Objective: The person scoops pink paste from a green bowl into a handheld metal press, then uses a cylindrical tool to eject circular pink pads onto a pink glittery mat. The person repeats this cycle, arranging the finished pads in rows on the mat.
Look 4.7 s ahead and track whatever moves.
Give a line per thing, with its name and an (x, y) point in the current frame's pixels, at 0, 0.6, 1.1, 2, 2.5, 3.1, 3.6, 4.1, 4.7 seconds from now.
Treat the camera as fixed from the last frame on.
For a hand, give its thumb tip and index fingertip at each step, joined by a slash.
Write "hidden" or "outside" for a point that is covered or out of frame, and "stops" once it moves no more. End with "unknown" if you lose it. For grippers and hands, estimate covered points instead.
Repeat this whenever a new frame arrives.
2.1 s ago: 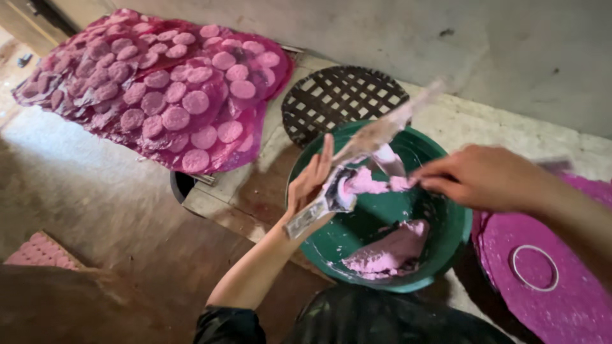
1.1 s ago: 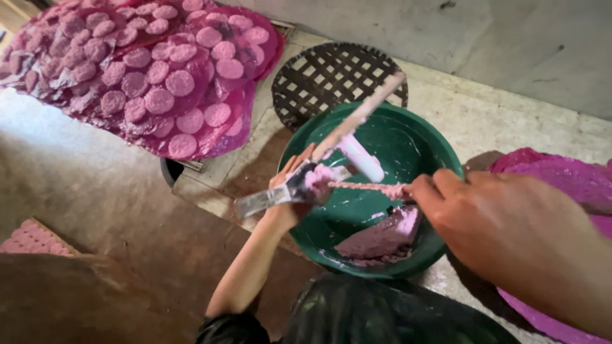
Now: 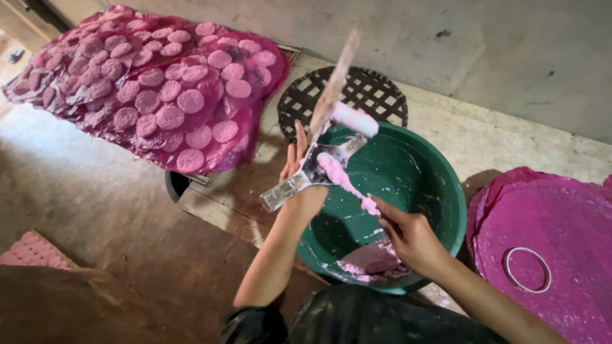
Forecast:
handheld metal press with plunger and brass nozzle: (321, 162) (351, 165) (380, 217) outside outside outside outside (595, 237) (599, 231)
thin paste-covered spatula stick: (363, 201) (400, 180) (429, 187) stops
white ring mold: (528, 269) (528, 269) (528, 269) (528, 269) (528, 269) (547, 252) (543, 256) stops
left hand: (332, 167)/(323, 141) (330, 164)/(338, 127) (378, 246)/(391, 228) outside (512, 219)/(511, 198) (535, 241)/(529, 226) (562, 204)/(595, 179) (490, 186)/(511, 184) (505, 177)/(518, 180)
right hand: (382, 217)/(374, 192) (437, 194)/(415, 175) (478, 205)/(449, 165) outside outside outside outside outside outside

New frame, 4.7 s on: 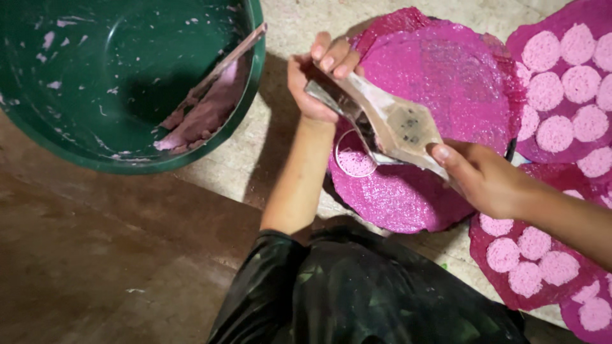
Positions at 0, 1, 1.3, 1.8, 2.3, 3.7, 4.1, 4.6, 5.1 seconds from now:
handheld metal press with plunger and brass nozzle: (394, 129) (394, 124) (406, 126) (488, 119) (497, 120) (398, 82) (378, 91) (385, 85) (408, 114)
white ring mold: (357, 153) (357, 153) (357, 153) (360, 149) (366, 102) (361, 115) stops
left hand: (298, 55)/(316, 60) (305, 53)/(324, 57) (334, 69)/(352, 74) (361, 179)/(357, 114) (366, 111)/(366, 65) (314, 14)/(325, 36) (296, 19)/(312, 41) (305, 21)/(318, 38) (353, 115)/(339, 85)
right hand: (432, 145)/(436, 173) (432, 140)/(426, 154) (463, 162)/(415, 157) (536, 161)/(479, 131) (548, 165)/(482, 136) (431, 95)/(439, 115) (413, 105)/(416, 129) (415, 94)/(419, 112) (452, 154)/(412, 149)

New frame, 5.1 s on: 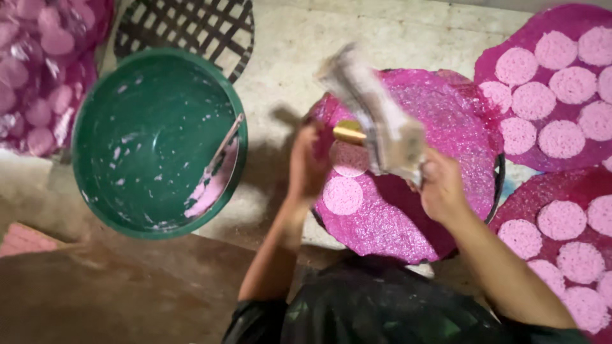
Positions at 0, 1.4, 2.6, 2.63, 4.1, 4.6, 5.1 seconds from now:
handheld metal press with plunger and brass nozzle: (384, 134) outside (79, 225) (79, 225) (77, 237) (76, 236) (17, 222)
thin paste-covered spatula stick: (221, 151) (221, 151) (208, 165) (208, 166) (195, 218) (197, 226) (198, 187)
left hand: (337, 143)/(322, 120) outside (101, 224)/(93, 215) (103, 223)/(96, 214) (89, 223)/(75, 206) (89, 221)/(73, 202) (30, 206)/outside
right hand: (429, 165)/(403, 164) outside (177, 180)/(170, 176) (180, 180)/(176, 175) (150, 231)/(150, 218) (158, 256)/(150, 224) (155, 205)/(164, 198)

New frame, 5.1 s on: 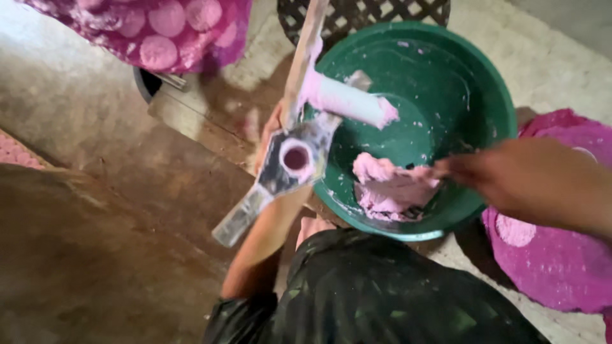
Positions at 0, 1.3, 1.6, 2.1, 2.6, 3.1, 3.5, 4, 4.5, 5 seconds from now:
handheld metal press with plunger and brass nozzle: (298, 151) (311, 106) (320, 93) (315, 91) (348, 91) (317, 74) (381, 99) (347, 86) (348, 112) (354, 117)
thin paste-covered spatula stick: (421, 173) (400, 121) (383, 158) (463, 104) (482, 74) (521, 91) (477, 102) (530, 93) (496, 114) (469, 115)
left hand: (319, 137)/(292, 109) (331, 115)/(320, 88) (330, 104)/(324, 68) (330, 117)/(330, 92) (353, 133)/(365, 99) (346, 89)/(340, 60) (396, 113)/(386, 76) (368, 119)/(353, 52) (351, 153)/(361, 124) (350, 154)/(361, 113)
right hand: (469, 185)/(452, 179) (432, 157)/(422, 116) (406, 174)/(397, 145) (498, 140)/(487, 107) (505, 105)/(500, 71) (539, 120)/(519, 104) (492, 134)/(499, 101) (555, 127)/(571, 89) (512, 142)/(514, 112) (475, 141)/(486, 113)

